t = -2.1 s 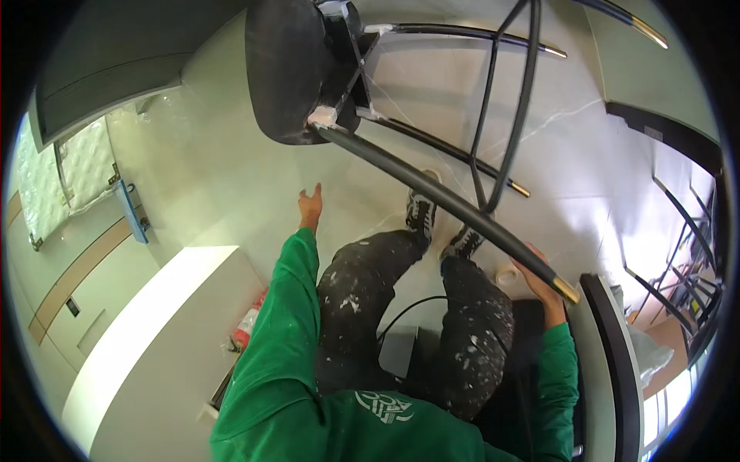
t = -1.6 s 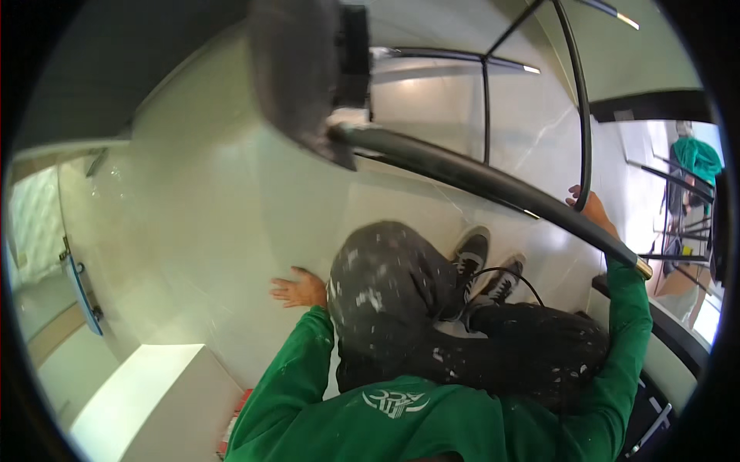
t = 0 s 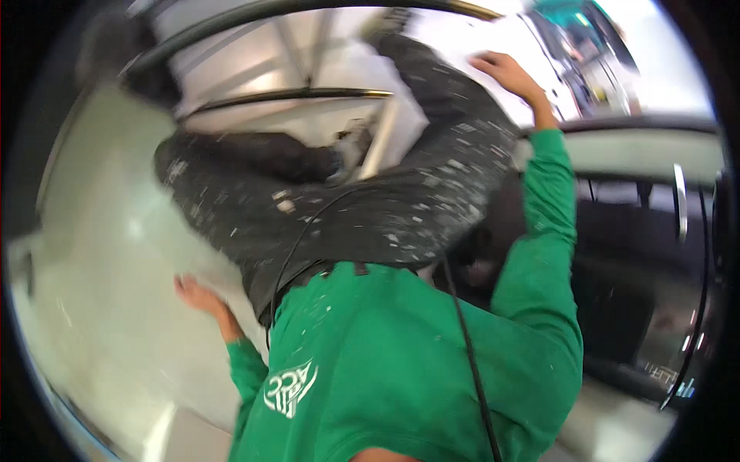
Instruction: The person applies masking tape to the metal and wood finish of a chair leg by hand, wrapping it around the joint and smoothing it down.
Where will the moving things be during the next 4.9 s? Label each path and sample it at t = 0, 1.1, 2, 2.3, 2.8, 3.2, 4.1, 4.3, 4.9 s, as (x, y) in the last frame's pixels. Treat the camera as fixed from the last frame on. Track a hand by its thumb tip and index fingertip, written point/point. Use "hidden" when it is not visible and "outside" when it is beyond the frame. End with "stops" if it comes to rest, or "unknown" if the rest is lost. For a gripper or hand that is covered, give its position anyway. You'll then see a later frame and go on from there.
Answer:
black bar stool with gold-tipped legs: (231, 69) (189, 35) outside outside outside outside stops
roll of masking tape: hidden (511, 177) (517, 149) (519, 145) (490, 162) (494, 160) (516, 105) (541, 114) (483, 100)
left hand: (186, 278)/(177, 276) (352, 32)/(324, 3) (494, 51)/(460, 45) (489, 20)/(449, 54) (439, 39)/outside (516, 101)/(502, 94) (489, 37)/(488, 17) (473, 11)/outside (461, 1)/outside
right hand: (473, 63)/(472, 62) (516, 193)/(510, 189) (528, 157)/(508, 141) (534, 154)/(511, 139) (509, 135)/(444, 141) (490, 128)/(403, 130) (422, 159)/(482, 108) (445, 143)/(503, 85) (433, 119)/(461, 58)

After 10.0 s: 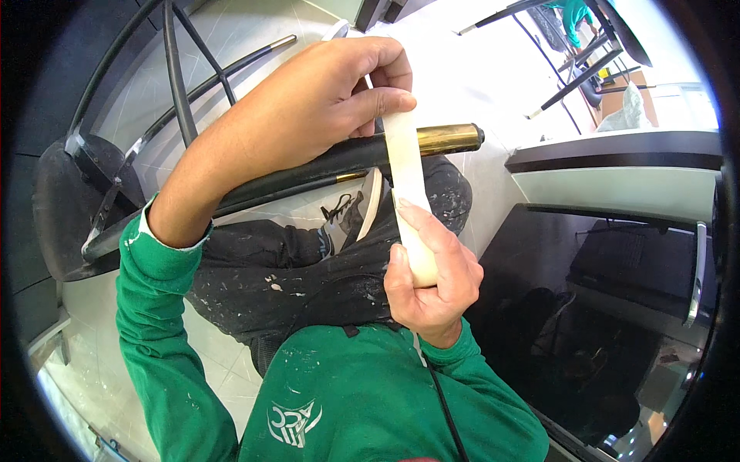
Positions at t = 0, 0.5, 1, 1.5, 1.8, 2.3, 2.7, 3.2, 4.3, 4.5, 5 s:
black bar stool with gold-tipped legs: (185, 125) (185, 125) (185, 125) (185, 125) (185, 125) (185, 125) (185, 125) (185, 125) (236, 219) stops
roll of masking tape: (417, 246) (418, 246) (409, 232) (409, 226) (411, 227) (412, 229) (412, 231) (405, 226) (401, 230) (400, 228) (411, 244)
left hand: (409, 104)/(391, 100) (407, 105)/(392, 102) (404, 113)/(391, 120) (399, 112)/(378, 137) (403, 119)/(380, 141) (410, 127)/(374, 151) (409, 134)/(376, 158) (383, 111)/(393, 83) (368, 170)/(407, 119) stops
right hand: (396, 244)/(408, 199) (398, 243)/(408, 198) (395, 238)/(406, 198) (391, 243)/(400, 210) (390, 246)/(400, 216) (391, 250)/(403, 222) (390, 250)/(402, 221) (389, 242)/(402, 196) (387, 229)/(395, 184) (388, 225)/(395, 178) (402, 240)/(414, 177)

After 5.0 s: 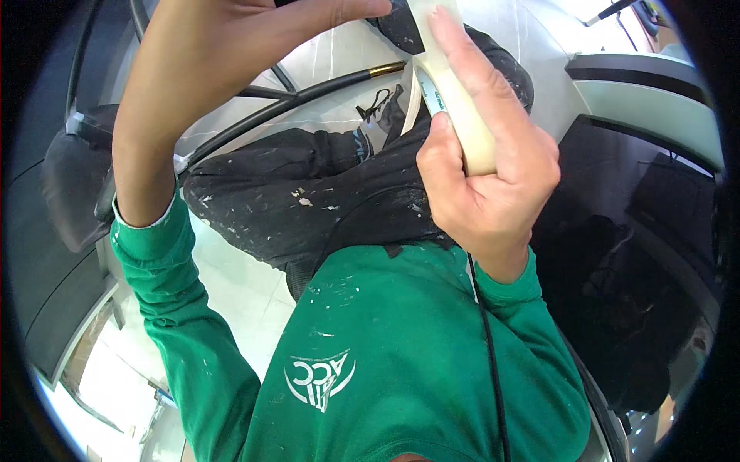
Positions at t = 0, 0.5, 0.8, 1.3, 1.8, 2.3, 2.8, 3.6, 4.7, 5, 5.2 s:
black bar stool with gold-tipped legs: (225, 125) (226, 106) (225, 104) (231, 89) (231, 88) (203, 94) (146, 42) (149, 81) (144, 76) (117, 123) (124, 145)
roll of masking tape: (458, 115) (435, 92) (431, 82) (422, 69) (416, 62) (413, 14) (376, 25) outside hidden hidden hidden
left hand: (377, 10)/outside (367, 6)/outside (374, 0)/outside outside (343, 2)/outside (292, 3)/outside (285, 37)/outside (187, 41)/(153, 48) unknown
right hand: (446, 115)/(446, 7) (427, 93)/outside (420, 81)/outside (413, 69)/outside (396, 63)/outside (392, 37)/outside (338, 60)/(357, 28) outside unknown

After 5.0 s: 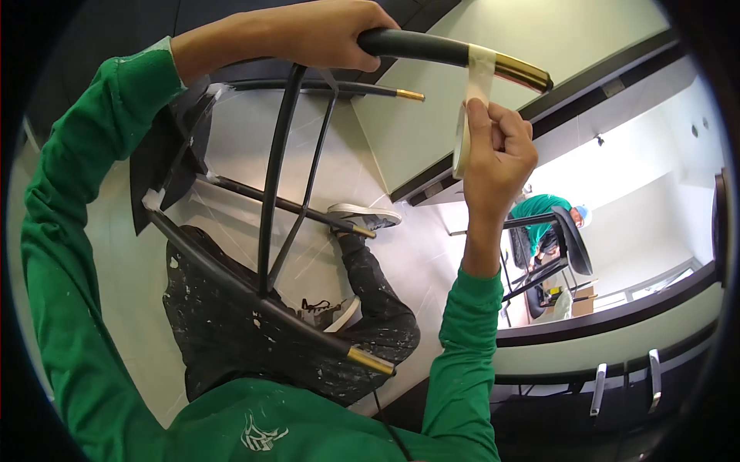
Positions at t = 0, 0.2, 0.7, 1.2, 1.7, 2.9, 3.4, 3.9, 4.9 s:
black bar stool with gold-tipped legs: (275, 185) (259, 194) (254, 203) (257, 198) (260, 192) (270, 179) (270, 180) (267, 182) (277, 167)
roll of masking tape: (461, 141) (452, 150) (450, 171) (447, 175) (432, 176) (433, 178) (433, 172) (434, 168) (444, 166)
left hand: (381, 64)/(391, 48) (375, 64)/(389, 45) (450, 81)/(491, 46) (447, 100)/(490, 60) (449, 96)/(489, 58) (451, 95)/(480, 71) (447, 84)/(471, 64) (470, 71)/(475, 52) (440, 68)/(479, 54)
right hand: (469, 107)/(472, 113) (467, 114)/(469, 122) (477, 126)/(476, 125) (495, 120)/(482, 119) (472, 125)/(463, 132) (482, 115)/(472, 138) (483, 113)/(471, 137) (484, 109)/(472, 129) (500, 109)/(485, 122)

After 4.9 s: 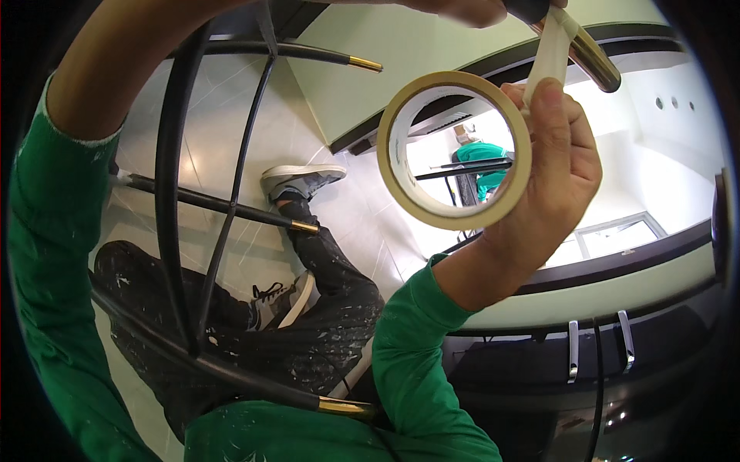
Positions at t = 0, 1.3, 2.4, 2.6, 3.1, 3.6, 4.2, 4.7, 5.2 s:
black bar stool with gold-tipped legs: (170, 191) (179, 185) (174, 186) (172, 189) (192, 215) (323, 274) (324, 233) (358, 281) (230, 254)
roll of masking tape: (453, 150) (430, 101) (434, 80) (437, 71) (438, 57) (411, 128) (480, 93) (552, 26) outside
left hand: outside (507, 23)/(540, 3) (527, 69)/(547, 14) (525, 65)/(548, 2) (520, 45)/(540, 3) (467, 1)/outside (472, 1)/outside (468, 49)/outside (477, 13)/outside
right hand: (558, 84)/(522, 91) (524, 50)/(486, 70) (528, 43)/(507, 55) (528, 39)/(507, 47) (484, 49)/(483, 65) (464, 128)/(391, 100) (431, 133)/(455, 131) (513, 64)/(520, 49) outside

